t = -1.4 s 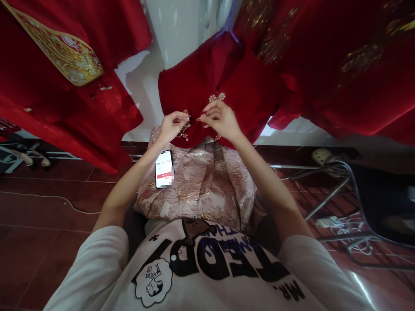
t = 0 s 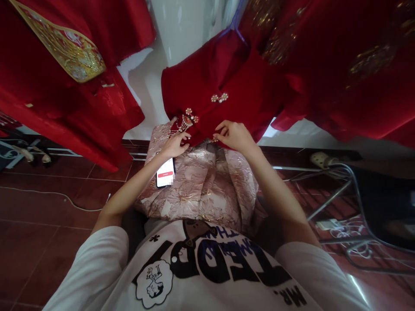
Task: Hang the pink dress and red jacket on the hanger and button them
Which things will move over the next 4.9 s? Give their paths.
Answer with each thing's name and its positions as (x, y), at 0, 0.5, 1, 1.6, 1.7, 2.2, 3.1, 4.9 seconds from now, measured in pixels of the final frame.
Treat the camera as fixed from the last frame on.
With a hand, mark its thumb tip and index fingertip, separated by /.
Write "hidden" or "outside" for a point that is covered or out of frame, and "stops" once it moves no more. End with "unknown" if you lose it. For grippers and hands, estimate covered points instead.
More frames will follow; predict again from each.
smartphone: (165, 171) (165, 171) (165, 171) (165, 171) (165, 171) (165, 171) (173, 165) (175, 157)
left hand: (186, 146)/(190, 138) (189, 146)/(193, 137) (187, 142)/(189, 139) (188, 141)/(190, 138) (187, 141)/(189, 138) (176, 138)/(180, 137) (172, 156)/(175, 159) unknown
right hand: (215, 136)/(214, 133) (214, 143)/(218, 140) (200, 143)/(206, 135) (193, 138)/(195, 137) (193, 138)/(194, 138) (198, 141)/(197, 139) (208, 148)/(206, 147) unknown

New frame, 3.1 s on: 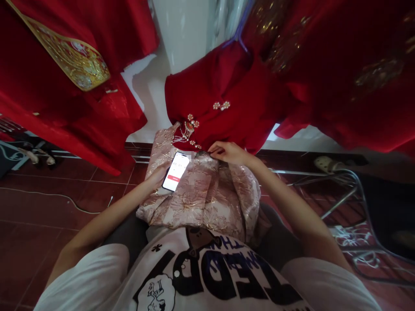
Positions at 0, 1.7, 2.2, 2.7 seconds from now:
pink brocade dress: (204, 192) (204, 192) (204, 192) (201, 180)
smartphone: (176, 172) (176, 162) stops

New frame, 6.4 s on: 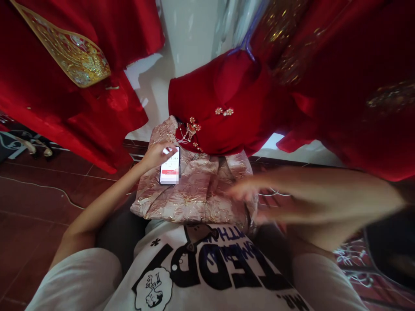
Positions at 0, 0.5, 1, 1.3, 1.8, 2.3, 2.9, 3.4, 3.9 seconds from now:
red jacket with pearl clasps: (224, 108) (224, 107) (225, 108) (224, 109) (224, 109) (225, 108) (227, 106) (231, 98) (226, 98)
left hand: (175, 152)/(176, 152) (195, 127)/(196, 123) (194, 123)/(194, 126) (196, 149)/(199, 145) (200, 147)/(199, 145) (200, 144)/(198, 149) (225, 113)/(227, 109) (226, 113)/(228, 114) (213, 111)/(211, 109)
right hand: (247, 205)/(231, 183) (228, 151)/(220, 147) (226, 148)/(221, 144) (223, 151)/(217, 147) (223, 151)/(217, 146) (221, 151)/(215, 147) (227, 147)/(221, 143) (232, 143)/(227, 139) (224, 97)/(232, 90)

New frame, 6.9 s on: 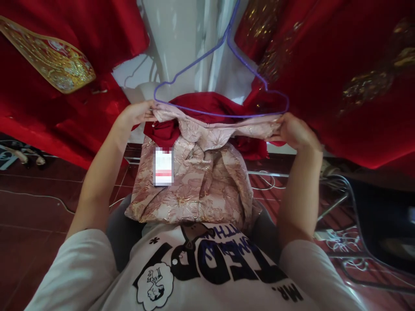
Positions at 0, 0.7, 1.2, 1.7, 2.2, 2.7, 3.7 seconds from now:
left hand: (163, 102)/(158, 107) (195, 118)/(196, 119) (194, 121)/(193, 122) (195, 121)/(192, 123) (196, 116)/(191, 118) (152, 86)/(149, 97) (151, 80)/(153, 86)
right hand: (275, 118)/(268, 121) (274, 127)/(268, 116) (288, 113)/(300, 96) (286, 102)/(293, 90) (264, 90)/(260, 87) (262, 87)/(259, 93) (261, 88)/(257, 95)

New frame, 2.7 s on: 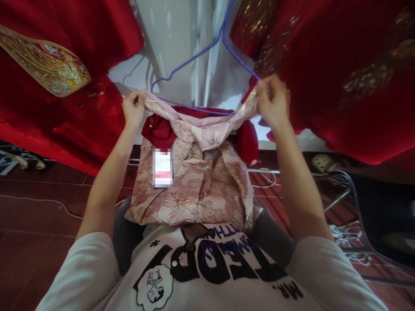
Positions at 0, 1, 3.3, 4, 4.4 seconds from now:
red jacket with pearl clasps: (200, 113) (200, 113) (216, 88) (211, 95) (210, 99)
pink brocade dress: (195, 171) (194, 172) (196, 187) stops
left hand: (148, 87)/(145, 99) (147, 82)/(149, 87) (178, 74)/(186, 87) (189, 94)/(176, 101) (204, 89)/(193, 103)
right hand: (258, 85)/(255, 91) (257, 86)/(253, 93) (286, 90)/(281, 78) (229, 106)/(224, 100) (213, 116)/(215, 111)

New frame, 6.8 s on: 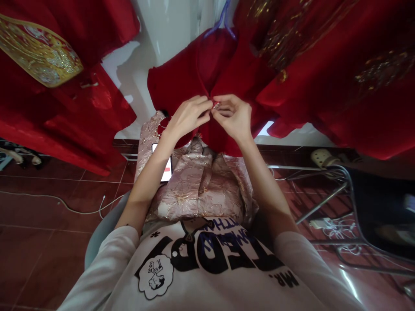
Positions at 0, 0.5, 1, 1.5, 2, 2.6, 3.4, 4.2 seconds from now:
left hand: (209, 113)/(208, 118) (205, 105)/(210, 110) (208, 114)/(211, 125) (197, 122)/(197, 126) (176, 125)/(182, 121) (182, 123)/(185, 118) (174, 123)/(178, 122) (183, 142)/(183, 136)
right hand: (208, 111)/(211, 99) (205, 117)/(216, 95) (216, 122)/(223, 109) (192, 135)/(200, 122) (196, 133)/(198, 127) (190, 122)/(186, 118) (196, 124)/(190, 118) (207, 146)/(208, 143)

